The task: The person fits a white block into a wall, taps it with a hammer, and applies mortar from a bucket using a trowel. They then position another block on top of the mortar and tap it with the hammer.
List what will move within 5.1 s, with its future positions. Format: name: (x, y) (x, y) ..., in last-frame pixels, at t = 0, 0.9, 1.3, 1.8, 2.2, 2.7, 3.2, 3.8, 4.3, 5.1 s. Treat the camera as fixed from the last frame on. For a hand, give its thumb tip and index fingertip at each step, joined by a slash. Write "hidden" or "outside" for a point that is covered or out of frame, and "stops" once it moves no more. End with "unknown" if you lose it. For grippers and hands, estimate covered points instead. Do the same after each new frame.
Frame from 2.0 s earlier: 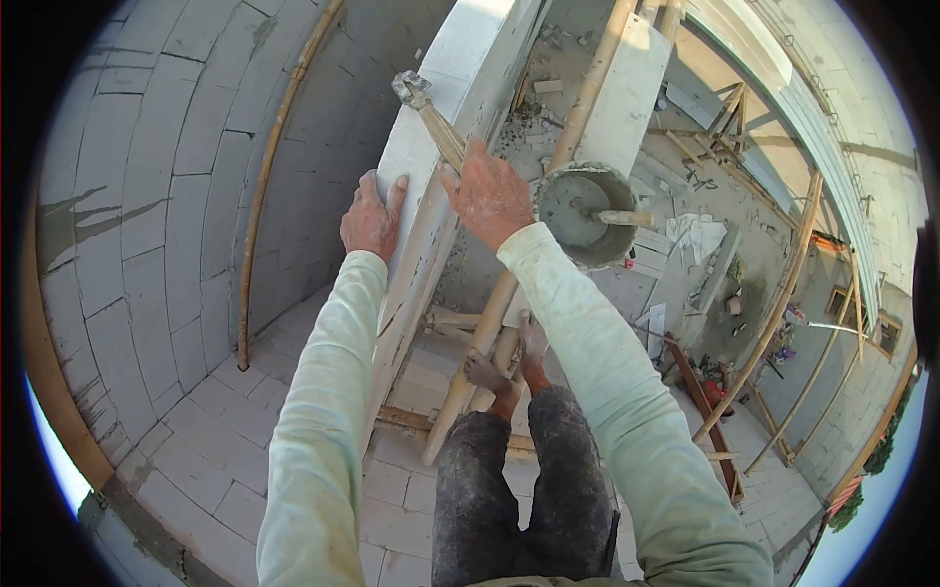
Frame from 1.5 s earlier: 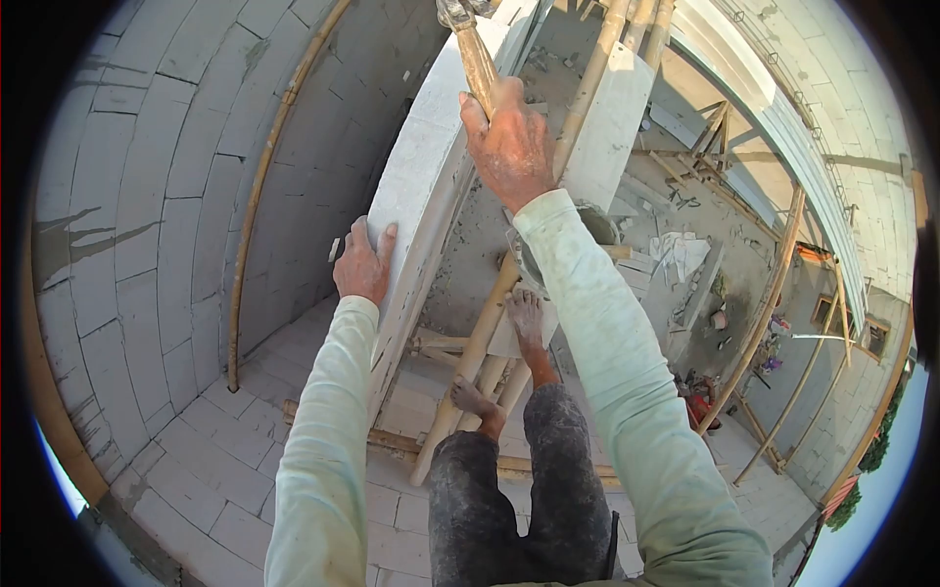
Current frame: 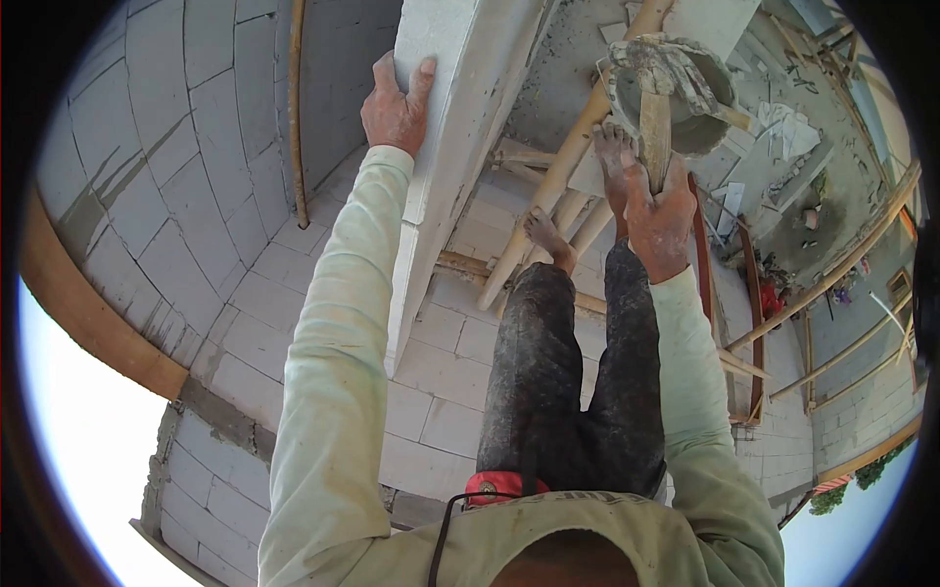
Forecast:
claw hammer with wooden handle: (655, 117) (646, 240) (672, 207) (653, 181) (657, 187) (660, 178) (667, 168) (673, 168) (698, 222) (729, 322)
left hand: (435, 58)/(395, 53) (432, 57)/(403, 44) (417, 59)/(410, 62) (393, 100)/(373, 58) (396, 95)/(348, 66) (419, 66)/(401, 59) (450, 70)/(396, 55) (444, 71)/(383, 45) (431, 74)/(384, 45) (435, 80)/(438, 64)
right hand: (629, 157)/(649, 154) (638, 259)/(630, 264) (663, 218)/(657, 216) (648, 190)/(652, 183) (650, 190)/(654, 184) (652, 185)/(661, 182) (657, 181)/(671, 179) (670, 190)/(680, 190) (679, 229)/(687, 230) (709, 305)/(713, 299)

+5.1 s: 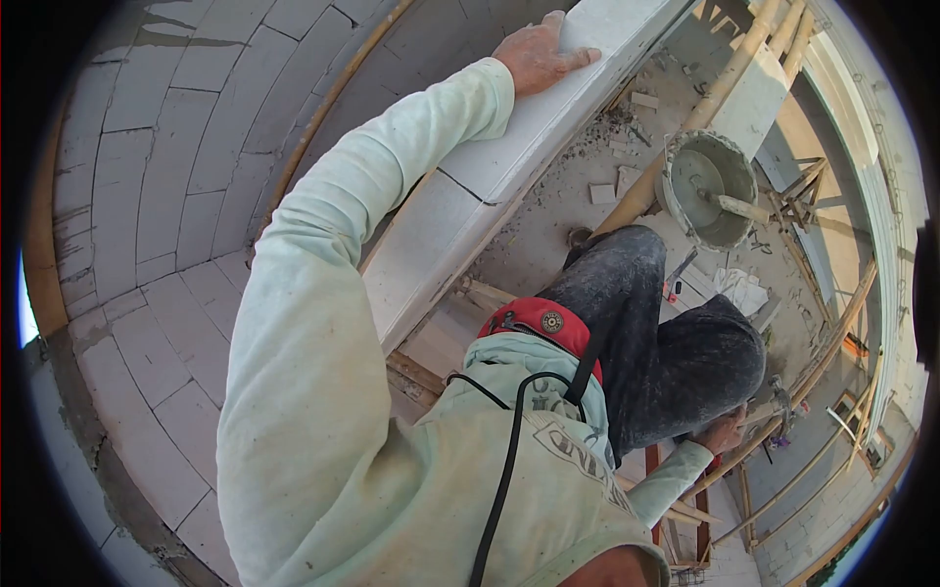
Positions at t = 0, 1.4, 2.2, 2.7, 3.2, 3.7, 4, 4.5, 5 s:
claw hammer with wooden handle: (756, 411) (628, 270) (571, 266) (579, 265) (578, 247) (527, 284) (522, 288) (505, 265) (503, 262)
left hand: (568, 69)/(576, 59) (604, 95)/(573, 20) (533, 142)/(534, 52) (437, 308)/(369, 221) (401, 285)/(353, 240) (419, 271)/(371, 209) (403, 175)/(407, 161) unknown
right hand: (736, 398)/(734, 396) (616, 266)/(602, 275) (558, 260)/(551, 272) (565, 257)/(554, 267) (574, 232)/(566, 241) (520, 263)/(514, 277) (516, 271)/(510, 283) (502, 248)/(492, 258) (507, 248)/(494, 257)

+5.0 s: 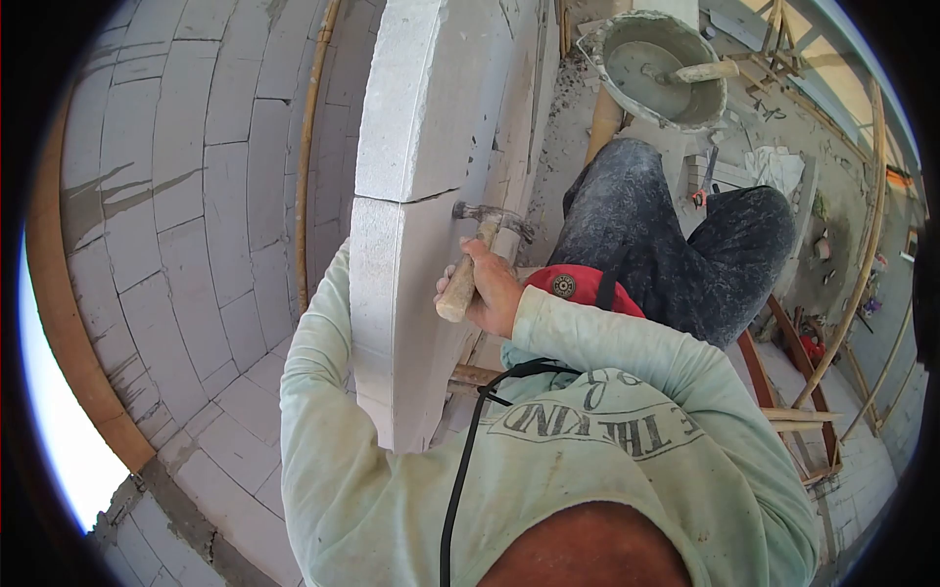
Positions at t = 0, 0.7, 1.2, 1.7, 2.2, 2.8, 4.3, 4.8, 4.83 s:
claw hammer with wooden handle: (477, 249) (479, 249) (484, 247) (526, 211) (393, 272) (540, 212) (487, 251) stops
right hand: (472, 234)/(468, 248) (464, 235)/(462, 247) (469, 235)/(469, 250) (501, 262)/(511, 258) (437, 309)/(447, 285) (511, 254)/(515, 258) (474, 241)/(470, 260) (476, 245)/(476, 264) (477, 246)/(477, 266)

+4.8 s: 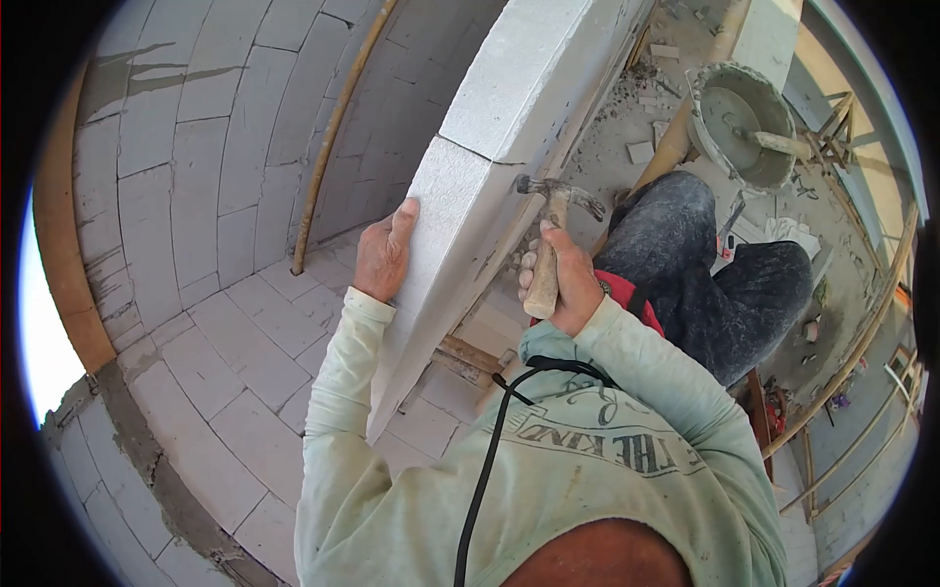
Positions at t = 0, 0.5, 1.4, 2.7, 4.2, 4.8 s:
claw hammer with wooden handle: (552, 232) (613, 218) (480, 229) (482, 165) (616, 119) (595, 184)
left hand: (411, 196)/(412, 218) (398, 205)/(412, 218) (407, 208)/(413, 224) (445, 212)/(403, 194) (477, 100)/(467, 112) (483, 96)/(472, 102)
right hand: (546, 221)/(536, 241) (571, 270)/(584, 254) (502, 274)/(525, 254) (502, 270)/(511, 227) (603, 193)/(625, 191) (584, 174)/(573, 189)

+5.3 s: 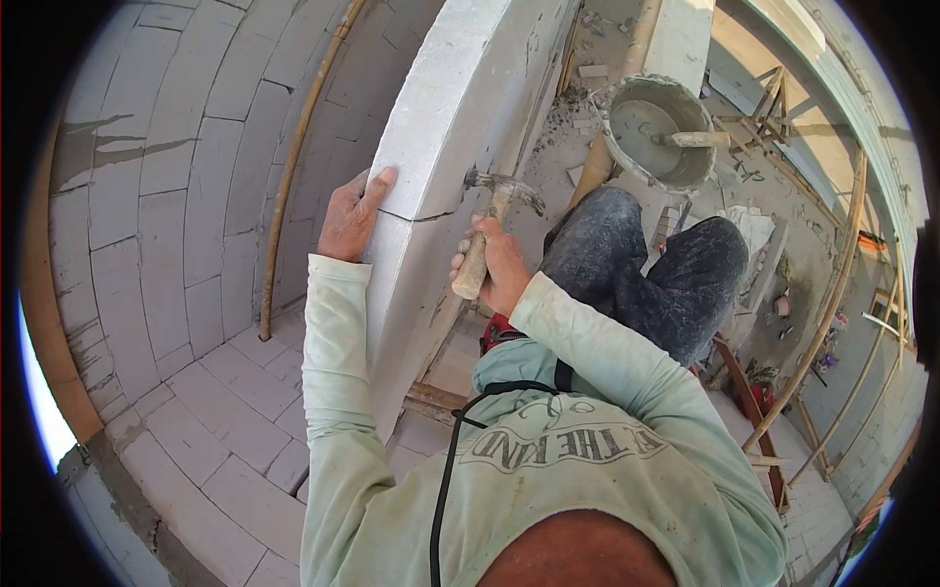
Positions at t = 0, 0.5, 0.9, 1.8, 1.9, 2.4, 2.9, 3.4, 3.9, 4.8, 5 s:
claw hammer with wooden handle: (491, 223) (490, 235) (518, 230) (428, 137) (430, 129) (598, 95) (585, 58) (587, 44) (598, 22) (576, 16) (572, 21)
left hand: (390, 167)/(390, 171) (389, 165)/(389, 169) (387, 165)/(391, 173) (389, 169)/(395, 175) (389, 170)/(394, 175) (498, 77)/(451, 13) (488, 70)/(462, 9) stops
right hand: (480, 212)/(475, 228) (475, 226)/(471, 241) (499, 232)/(495, 247) (450, 192)/(480, 177) (454, 183)/(484, 170) (575, 123)/(594, 126) (581, 49)/(572, 63) (583, 30)/(571, 42) (598, 6)/(590, 21) (574, 4)/(564, 15) (569, 9)/(563, 22)

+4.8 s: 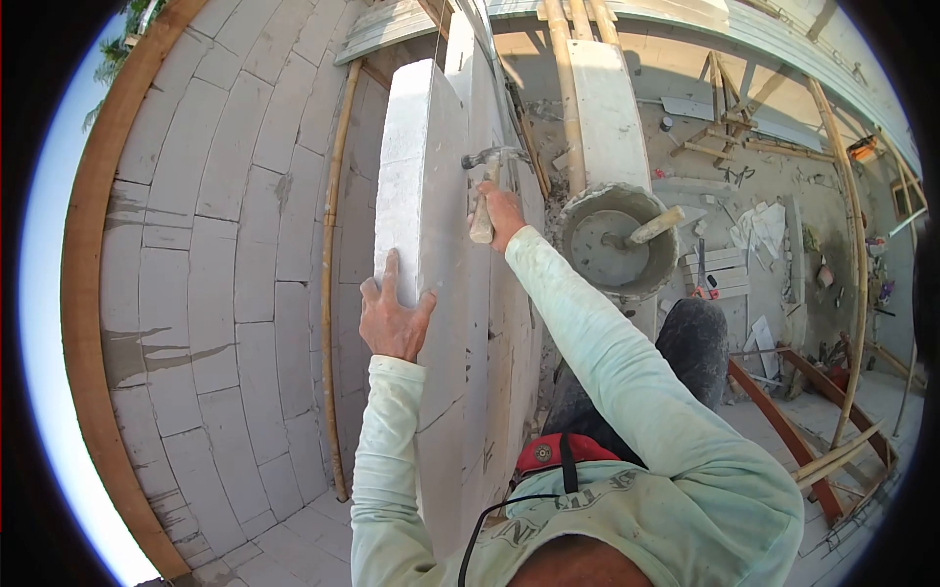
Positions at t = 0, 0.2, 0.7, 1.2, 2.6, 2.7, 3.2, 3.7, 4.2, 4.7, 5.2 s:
claw hammer with wooden handle: (489, 183) (489, 190) (513, 216) (509, 305) (611, 343) (588, 367) (526, 431) (499, 435) (503, 437) (449, 449) (416, 465)
left hand: (429, 295)/(388, 251) (430, 295)/(389, 251) (429, 294)/(390, 251) (429, 293)/(390, 250) (411, 439)/(352, 380) (428, 473)/(358, 423) (430, 484)/(374, 459) (431, 481)/(376, 457) (430, 483)/(373, 460) (397, 476)/(374, 457) (395, 474)/(380, 458)
right hand: (480, 176)/(481, 186) (480, 183)/(484, 191) (498, 215)/(499, 223) (496, 316)/(500, 323) (601, 370)/(600, 366) (580, 397)/(580, 390) (515, 429)/(515, 437) (482, 430)/(482, 438) (493, 445)/(495, 451) (462, 482)/(468, 461) (447, 485)/(453, 471)

